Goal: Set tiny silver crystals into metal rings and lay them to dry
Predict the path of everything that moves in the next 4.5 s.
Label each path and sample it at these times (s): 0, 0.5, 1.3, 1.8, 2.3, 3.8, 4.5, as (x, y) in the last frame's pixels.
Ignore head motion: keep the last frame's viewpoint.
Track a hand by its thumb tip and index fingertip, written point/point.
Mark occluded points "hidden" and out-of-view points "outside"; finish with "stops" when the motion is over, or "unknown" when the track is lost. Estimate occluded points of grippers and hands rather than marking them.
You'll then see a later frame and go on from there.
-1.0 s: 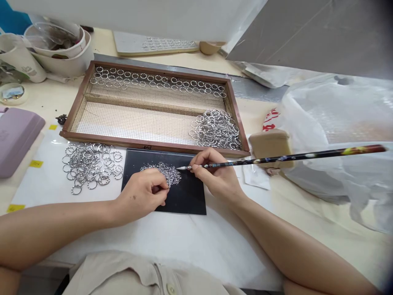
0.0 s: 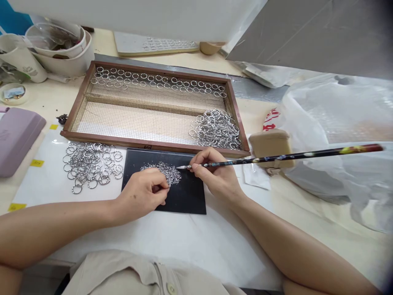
long black patterned wax picker pencil: (275, 158) (286, 183) (288, 188) (288, 189) (279, 159) (276, 158) (282, 164)
right hand: (193, 164)/(198, 167) (197, 182)/(205, 188) (194, 184)/(201, 190) (195, 182)/(203, 187) (194, 166)/(202, 168) (193, 165)/(199, 167) (197, 175)/(205, 180)

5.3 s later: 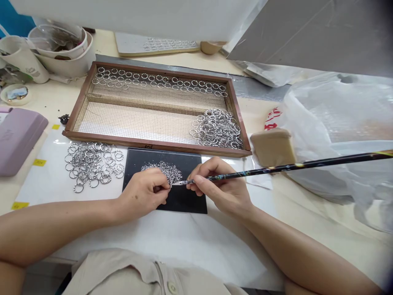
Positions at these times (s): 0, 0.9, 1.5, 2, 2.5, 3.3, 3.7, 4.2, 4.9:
long black patterned wax picker pencil: (286, 167) (280, 152) (288, 165) (287, 179) (287, 178) (289, 159) (276, 162) (286, 166) (287, 181)
right hand: (195, 176)/(201, 182) (197, 164)/(204, 167) (199, 170)/(208, 175) (195, 179)/(204, 185) (194, 179)/(203, 185) (198, 163)/(207, 168) (192, 161)/(200, 165) (195, 164)/(204, 169) (195, 180)/(204, 186)

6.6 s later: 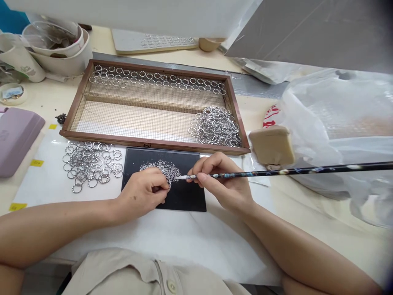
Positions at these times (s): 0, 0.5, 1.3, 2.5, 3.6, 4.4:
long black patterned wax picker pencil: (291, 171) (283, 157) (278, 163) (284, 142) (285, 145) (289, 149)
right hand: (197, 173)/(207, 178) (195, 165)/(204, 166) (191, 163)/(200, 165) (193, 174)/(205, 167) (191, 176)/(199, 170) (196, 171)/(211, 169)

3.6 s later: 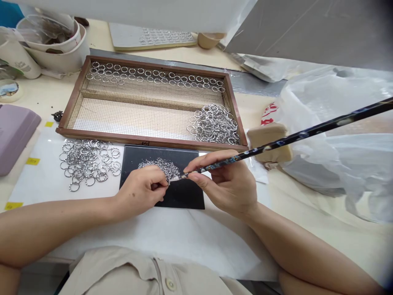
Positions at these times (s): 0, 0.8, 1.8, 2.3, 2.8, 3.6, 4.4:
long black patterned wax picker pencil: (284, 141) (287, 144) (263, 155) (257, 152) (279, 156) (283, 164) (283, 166)
right hand: (189, 173)/(197, 167) (194, 169)/(209, 165) (188, 156)/(195, 159) (189, 154)/(196, 157) (202, 157)/(207, 160) (199, 173)/(209, 178) (198, 174)/(209, 178)

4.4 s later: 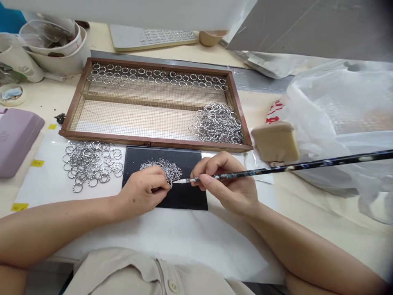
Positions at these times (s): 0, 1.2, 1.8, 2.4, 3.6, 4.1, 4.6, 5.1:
long black patterned wax picker pencil: (289, 168) (290, 175) (291, 176) (291, 157) (285, 163) (284, 215) (272, 239) (272, 242)
right hand: (200, 175)/(212, 179) (197, 178)/(210, 183) (198, 178)/(210, 183) (199, 165)/(209, 169) (197, 173)/(209, 178) (200, 192)/(210, 200) (191, 199)/(197, 209) (189, 198)/(196, 212)

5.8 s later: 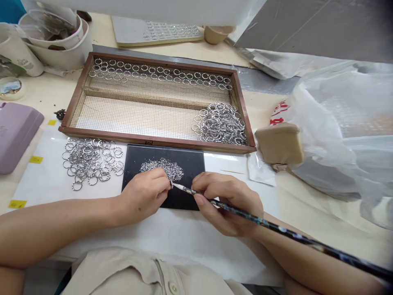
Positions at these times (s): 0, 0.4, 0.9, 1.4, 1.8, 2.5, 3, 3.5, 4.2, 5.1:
long black patterned wax picker pencil: (285, 232) (293, 174) (266, 157) (278, 160) (284, 161) stops
right hand: (197, 195)/(205, 204) (202, 175)/(215, 183) (202, 166)/(211, 171) (202, 170)/(212, 175) (199, 171)/(211, 176) stops

